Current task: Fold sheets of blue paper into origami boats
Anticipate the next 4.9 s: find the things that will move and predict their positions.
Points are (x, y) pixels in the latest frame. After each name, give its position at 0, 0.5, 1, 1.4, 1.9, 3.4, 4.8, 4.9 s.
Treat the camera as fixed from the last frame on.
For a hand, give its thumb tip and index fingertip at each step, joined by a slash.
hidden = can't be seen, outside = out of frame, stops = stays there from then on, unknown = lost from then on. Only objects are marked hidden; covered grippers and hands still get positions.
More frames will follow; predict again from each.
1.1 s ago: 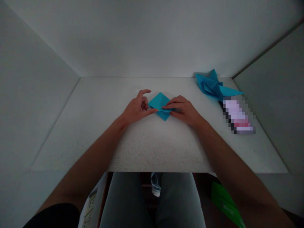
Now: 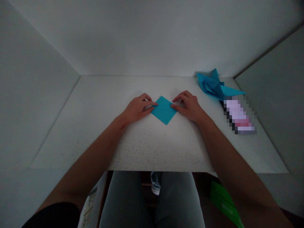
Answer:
blue paper origami boat: (164, 110) (166, 106) (168, 104) (164, 109) (165, 113) (161, 101) (164, 103) (163, 102)
left hand: (153, 109)/(157, 105) (156, 112)/(157, 102) (160, 117)/(158, 102) (163, 121)/(162, 99) (162, 118)/(166, 106) (156, 100)/(153, 100) (157, 103)/(152, 99) (157, 102)/(152, 95)
right hand: (170, 106)/(173, 102) (171, 104)/(175, 103) (173, 102)/(173, 93) (170, 106)/(170, 93) (170, 107)/(171, 95) (171, 102)/(172, 101) (173, 99)/(174, 95) (173, 99)/(176, 92)

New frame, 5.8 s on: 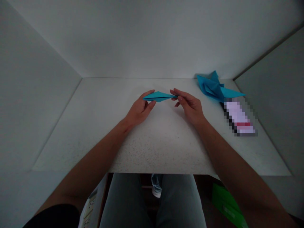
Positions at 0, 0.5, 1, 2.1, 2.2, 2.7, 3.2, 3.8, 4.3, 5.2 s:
blue paper origami boat: (160, 97) (163, 99) (166, 105) (163, 101) (162, 102) (162, 113) (163, 113) (162, 96) (159, 97) (160, 100)
left hand: (155, 101)/(154, 92) (155, 105)/(156, 97) (156, 111)/(159, 100) (160, 108)/(159, 101) (162, 111)/(159, 97) (160, 104)/(158, 109) (162, 105)/(161, 108) (139, 88)/(142, 93) (158, 101)/(156, 98) (143, 87)/(144, 96)
right hand: (176, 97)/(172, 90) (173, 101)/(173, 90) (169, 107)/(171, 90) (167, 110)/(165, 100) (167, 109)/(167, 97) (168, 107)/(170, 109) (169, 107)/(172, 110) (181, 96)/(183, 100) (178, 100)/(179, 102) (175, 100)/(171, 117)

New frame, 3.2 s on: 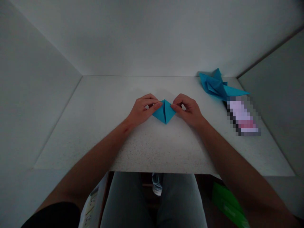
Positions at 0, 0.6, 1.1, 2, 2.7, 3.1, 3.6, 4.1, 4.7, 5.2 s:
blue paper origami boat: (164, 111) (164, 95) (160, 95) (162, 99) (158, 94) (159, 94) (206, 86) (209, 89) (203, 90) (203, 90)
blue origami paper sheet: (212, 85) (212, 85) (212, 85) (212, 85) (212, 85) (212, 85) (212, 85) (212, 85) (226, 79) (157, 83)
left hand: (163, 104)/(162, 107) (140, 86)/(143, 91) (160, 100)/(157, 97) (144, 86)/(145, 95) (140, 83)/(141, 92) (135, 81)/(143, 88) (137, 83)/(145, 89) (138, 83)/(146, 90) (139, 84)/(146, 91) (147, 93)/(146, 84)
right hand: (170, 106)/(174, 109) (183, 94)/(184, 99) (180, 98)/(181, 101) (177, 99)/(172, 116) (171, 105)/(172, 96) (174, 103)/(171, 104) (220, 89)/(220, 86) (244, 90)/(245, 86) (237, 92)/(237, 92) (178, 91)/(177, 85)

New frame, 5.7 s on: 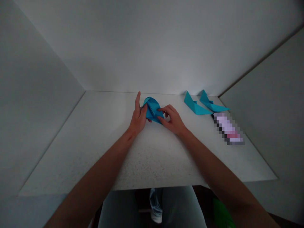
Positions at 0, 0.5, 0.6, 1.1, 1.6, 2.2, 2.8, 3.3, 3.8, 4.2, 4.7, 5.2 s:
blue origami paper sheet: (152, 110) (165, 123) (166, 121) (162, 111) (158, 109) (162, 109) (161, 109) (162, 117) (162, 115) (161, 116) (161, 113) (164, 114)
left hand: (147, 103)/(144, 95) (164, 118)/(162, 107) (165, 123)/(163, 106) (160, 116)/(156, 102) (154, 108)/(150, 104) (153, 105)/(152, 106) (154, 107)/(151, 102) (159, 115)/(160, 114) (157, 115)/(159, 110) (157, 115)/(160, 111) (146, 107)/(158, 106) (152, 107)/(153, 105)
right hand: (158, 117)/(156, 112) (161, 113)/(163, 116) (164, 110)/(164, 114) (168, 107)/(166, 110) (167, 111)/(171, 117) (166, 113)/(168, 107) (169, 106)/(167, 108) (168, 106)/(167, 106) (164, 111)/(162, 107) (164, 112)/(160, 108) (170, 110)/(165, 107) (174, 107)/(167, 104)

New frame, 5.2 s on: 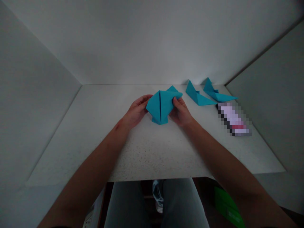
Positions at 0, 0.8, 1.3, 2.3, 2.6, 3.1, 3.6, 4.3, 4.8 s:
blue origami paper sheet: (162, 105) (161, 113) (161, 103) (152, 84) (150, 84) (144, 94) (93, 125) (96, 123) (92, 124)
left hand: (150, 99)/(151, 97) (160, 121)/(161, 120) (153, 100)/(152, 101) (123, 86)/(122, 90) (118, 86)/(118, 89) (109, 94)/(109, 96) (70, 146)/(44, 146) (106, 114)/(86, 107) (190, 101)/(194, 92)
right hand: (173, 97)/(166, 95) (167, 104)/(171, 103) (176, 96)/(174, 97) (161, 106)/(163, 104) (172, 98)/(170, 93) (174, 95)/(178, 97) (169, 99)/(171, 100) (168, 100)/(168, 100) unknown

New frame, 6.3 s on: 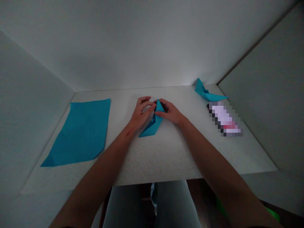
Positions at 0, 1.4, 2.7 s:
blue paper origami boat: (155, 122) (154, 116) (158, 113)
left hand: (155, 106)/(155, 107) (152, 104)/(149, 106) (155, 111)/(152, 102)
right hand: (153, 115)/(153, 106) (156, 105)/(156, 102) (158, 99)/(160, 101)

